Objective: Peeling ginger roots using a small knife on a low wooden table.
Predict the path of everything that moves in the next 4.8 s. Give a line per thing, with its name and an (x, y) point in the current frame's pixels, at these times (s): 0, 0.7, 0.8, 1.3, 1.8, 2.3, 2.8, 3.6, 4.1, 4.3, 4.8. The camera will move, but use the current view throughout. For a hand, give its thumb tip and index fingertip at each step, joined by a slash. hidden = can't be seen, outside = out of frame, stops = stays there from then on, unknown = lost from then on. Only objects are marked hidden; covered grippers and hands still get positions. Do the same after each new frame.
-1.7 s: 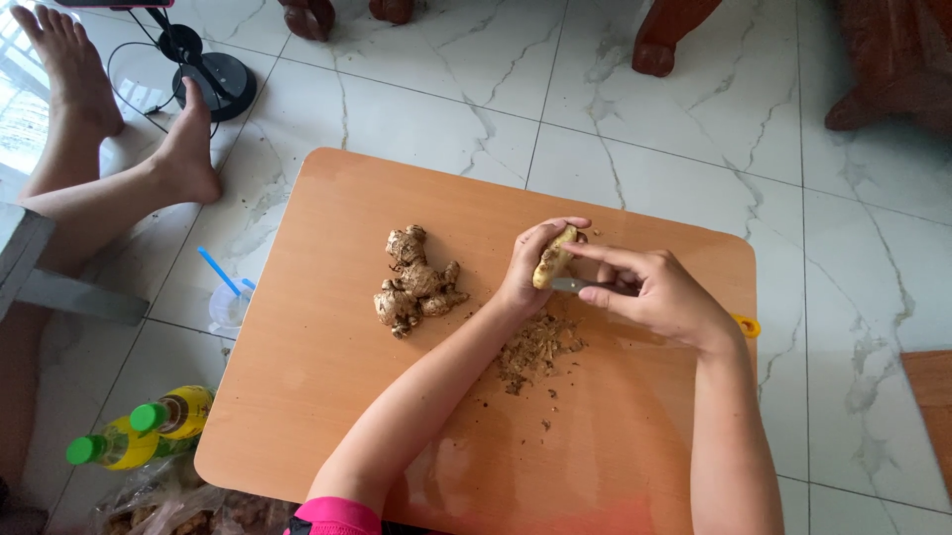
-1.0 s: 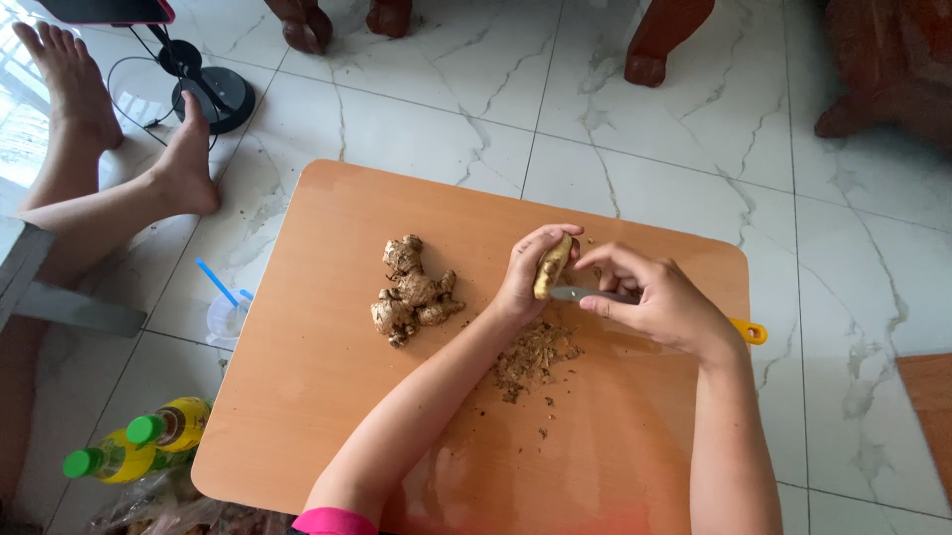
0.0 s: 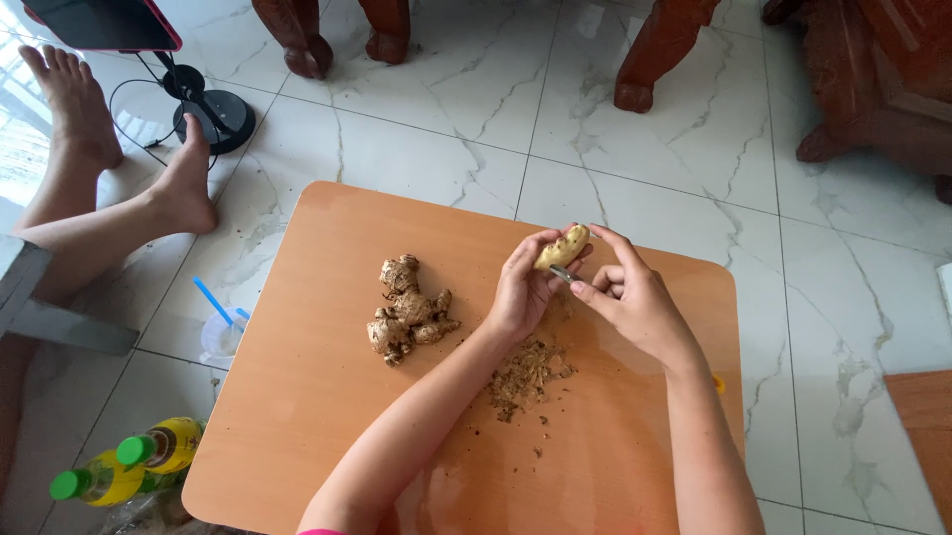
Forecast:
partly peeled ginger piece: (562, 248) (538, 263) (540, 263) (543, 266) (540, 267) (542, 268) (541, 270) (546, 270) (548, 271) stops
small knife with yellow handle: (631, 322) (688, 324) (656, 317) (594, 322) (617, 316) (606, 312) (607, 312) (613, 310) (613, 309) (613, 309) (609, 296)
left hand: (529, 236)/(556, 233) (520, 242)/(548, 226) (518, 237)/(550, 227) (507, 233)/(554, 230) (515, 235)/(552, 232) (529, 244)/(553, 236) (533, 245)/(555, 238) (537, 248)/(559, 242) stops
right hand: (578, 286)/(590, 223) (629, 297)/(628, 237) (598, 295)/(597, 237) (554, 310)/(546, 258) (570, 298)/(564, 257) (556, 290)/(550, 244) (556, 283)/(549, 250) (559, 292)/(555, 248) (561, 288)/(557, 255) (563, 287)/(559, 260) (567, 267)/(563, 247)

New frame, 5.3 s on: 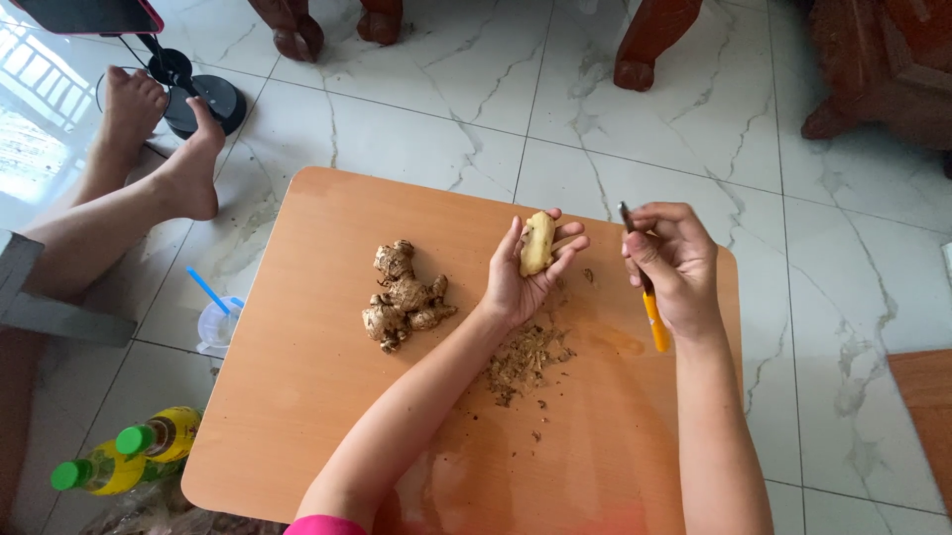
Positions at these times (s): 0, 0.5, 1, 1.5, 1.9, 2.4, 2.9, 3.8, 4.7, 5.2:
partly peeled ginger piece: (535, 244) (537, 245) (549, 243) (556, 230) (573, 233) (570, 231) (567, 231) (568, 224) (578, 226) (578, 227)
small knife with yellow handle: (644, 276) (636, 299) (648, 301) (681, 313) (642, 315) (639, 311) (638, 309) (639, 298) (645, 304) (643, 306)
left hand: (515, 216)/(555, 210) (525, 218)/(556, 205) (523, 217)/(545, 204) (523, 202)/(542, 184) (541, 215)/(556, 194) (540, 212)/(552, 191) (538, 216)/(549, 193) (543, 214)/(551, 189) stops
right hand: (631, 233)/(637, 212) (581, 283)/(572, 240) (591, 287)/(590, 259) (616, 306)/(641, 294) (591, 285)/(597, 236) (595, 280)/(594, 240) (591, 275)/(593, 243) (596, 256)/(599, 234) (594, 272)/(602, 227) (595, 270)/(601, 231)

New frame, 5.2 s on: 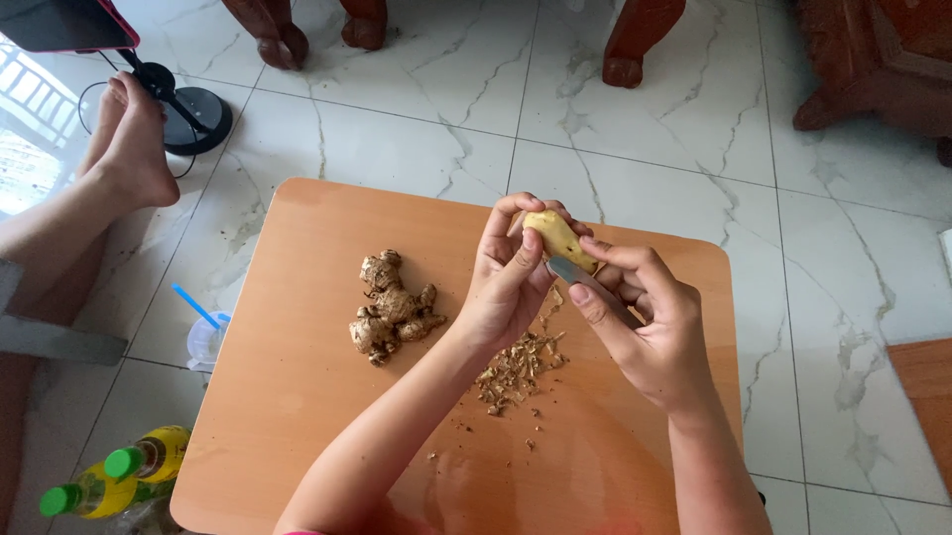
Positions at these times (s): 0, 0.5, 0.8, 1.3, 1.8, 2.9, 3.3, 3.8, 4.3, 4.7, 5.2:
partly peeled ginger piece: (559, 241) (554, 241) (550, 238) (549, 237) (550, 242) (567, 270) (567, 269) (568, 268) (568, 274) (564, 288) (574, 276)
small knife with yellow handle: (628, 321) (624, 316) (623, 314) (625, 312) (628, 303) (642, 338) (646, 337) (645, 334) (647, 335) (648, 331) (661, 342)
left hand: (528, 228)/(536, 207) (526, 232)/(533, 208) (522, 230)/(531, 207) (521, 230)/(528, 206) (520, 232)/(527, 208) (557, 268)/(570, 247) (558, 266)/(570, 247) (559, 265)/(574, 247) (558, 266)/(577, 253) (561, 275)/(579, 264) (580, 263)/(591, 248)
right hand: (578, 285)/(582, 245) (572, 278)/(578, 254) (569, 275)/(577, 251) (574, 271)/(579, 247) (581, 268)/(587, 244) (582, 312)/(586, 273) (579, 308)/(586, 290) (577, 298)/(585, 279) (579, 306)/(592, 290) (583, 313)/(591, 299) (629, 295)/(632, 270)

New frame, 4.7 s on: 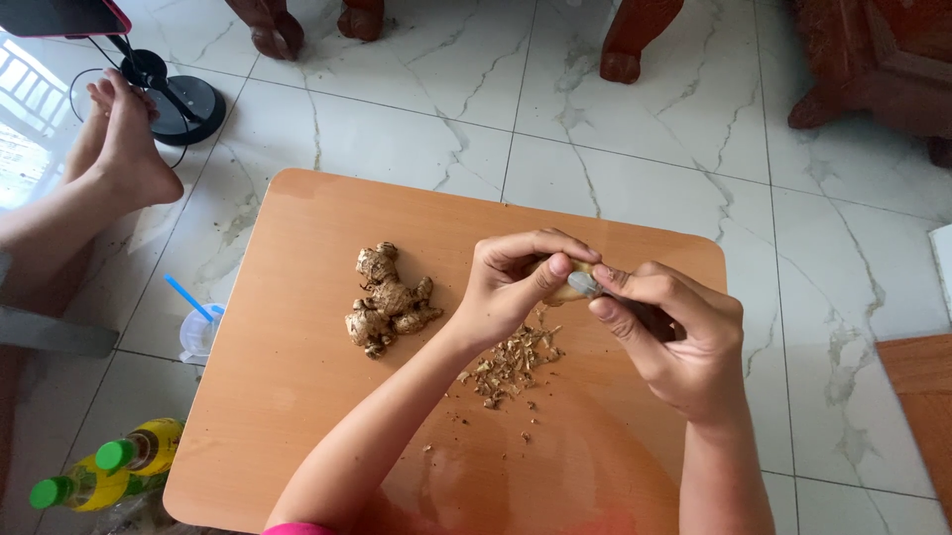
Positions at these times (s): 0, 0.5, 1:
partly peeled ginger piece: (573, 281) (582, 269) (511, 329)
small knife with yellow handle: (657, 325) (669, 337) (610, 389)
left hand: (571, 268)/(588, 257) (588, 256)/(599, 242) (523, 333)/(522, 332)
right hand: (591, 306)/(600, 292) (637, 289)/(640, 264) (586, 321)/(585, 317)

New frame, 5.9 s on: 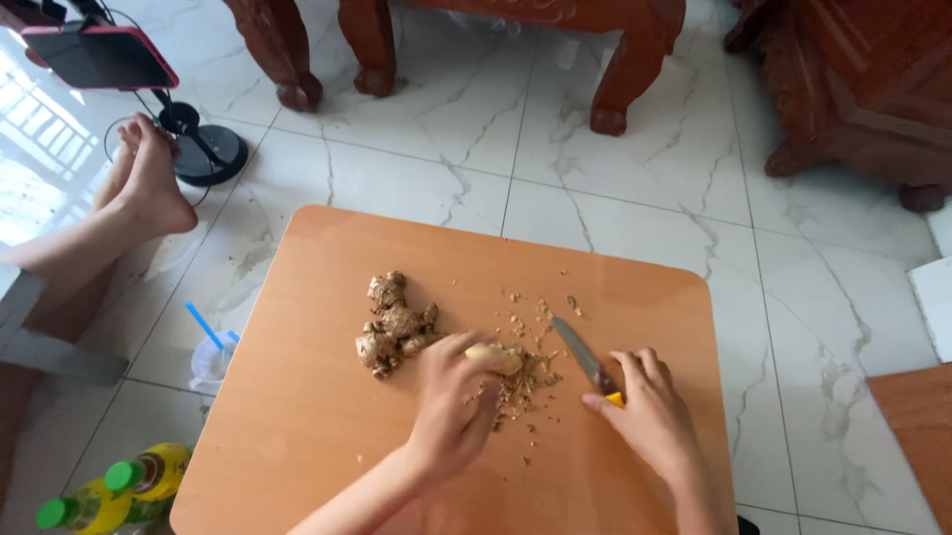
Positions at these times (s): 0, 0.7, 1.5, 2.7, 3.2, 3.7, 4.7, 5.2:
partly peeled ginger piece: (494, 358) (511, 360) (521, 380) (514, 369) (512, 368) (513, 369) stops
small knife with yellow handle: (602, 380) (601, 384) (563, 425) stops
left hand: (344, 307)/(350, 265) (502, 367)/(516, 340) (522, 426)/(526, 339) (515, 415)/(505, 330) (513, 417)/(503, 332) (515, 417)/(505, 333) (515, 420)/(508, 336) (517, 421)/(513, 337)
right hand: (587, 393)/(612, 362) (597, 393)/(595, 384) (547, 433)/(536, 380) (540, 440)/(524, 394) (537, 434)/(522, 394) (540, 436)/(523, 394) (538, 437)/(522, 404) (540, 434)/(523, 397)

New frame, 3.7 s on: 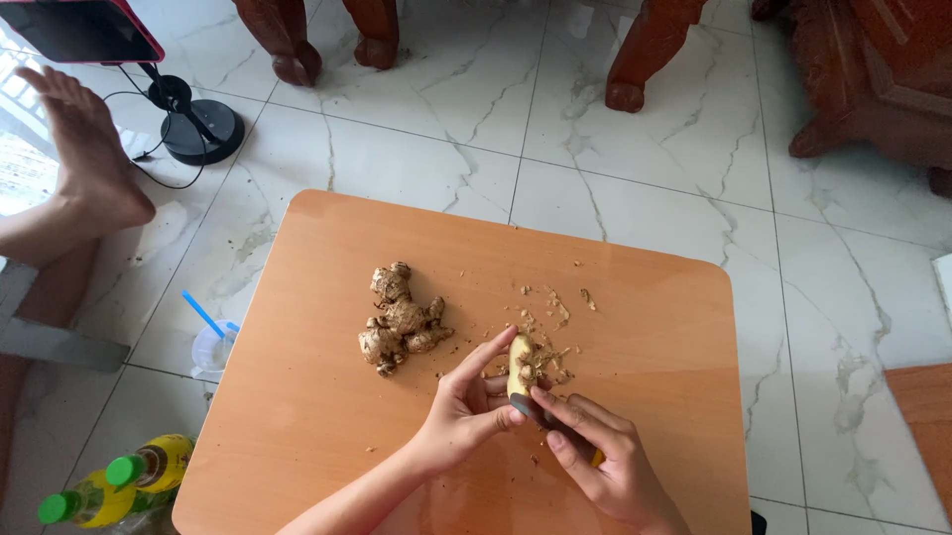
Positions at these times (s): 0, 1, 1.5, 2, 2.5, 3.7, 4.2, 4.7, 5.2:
partly peeled ginger piece: (522, 369) (523, 373) (525, 376) (527, 391) (529, 401) (515, 372) (519, 385) (529, 380) (516, 369)
small knife with yellow handle: (571, 437) (571, 436) (573, 436) (581, 445) (587, 445) (592, 453) (587, 465) (594, 464) (593, 450)
left hand: (524, 420)/(514, 329) (524, 423)/(517, 333) (526, 426)/(522, 334) (529, 442)/(534, 349) (531, 447)/(542, 364) (504, 403)/(516, 326) (522, 443)/(522, 344) (533, 420)/(534, 347) (522, 401)/(517, 325)
right hand: (550, 440)/(532, 395) (548, 440)/(531, 406) (550, 438)/(532, 399) (556, 449)/(535, 415) (561, 453)/(539, 427) (587, 417)/(560, 362) (574, 438)/(557, 366) (566, 430)/(560, 362) (573, 416)/(568, 352)

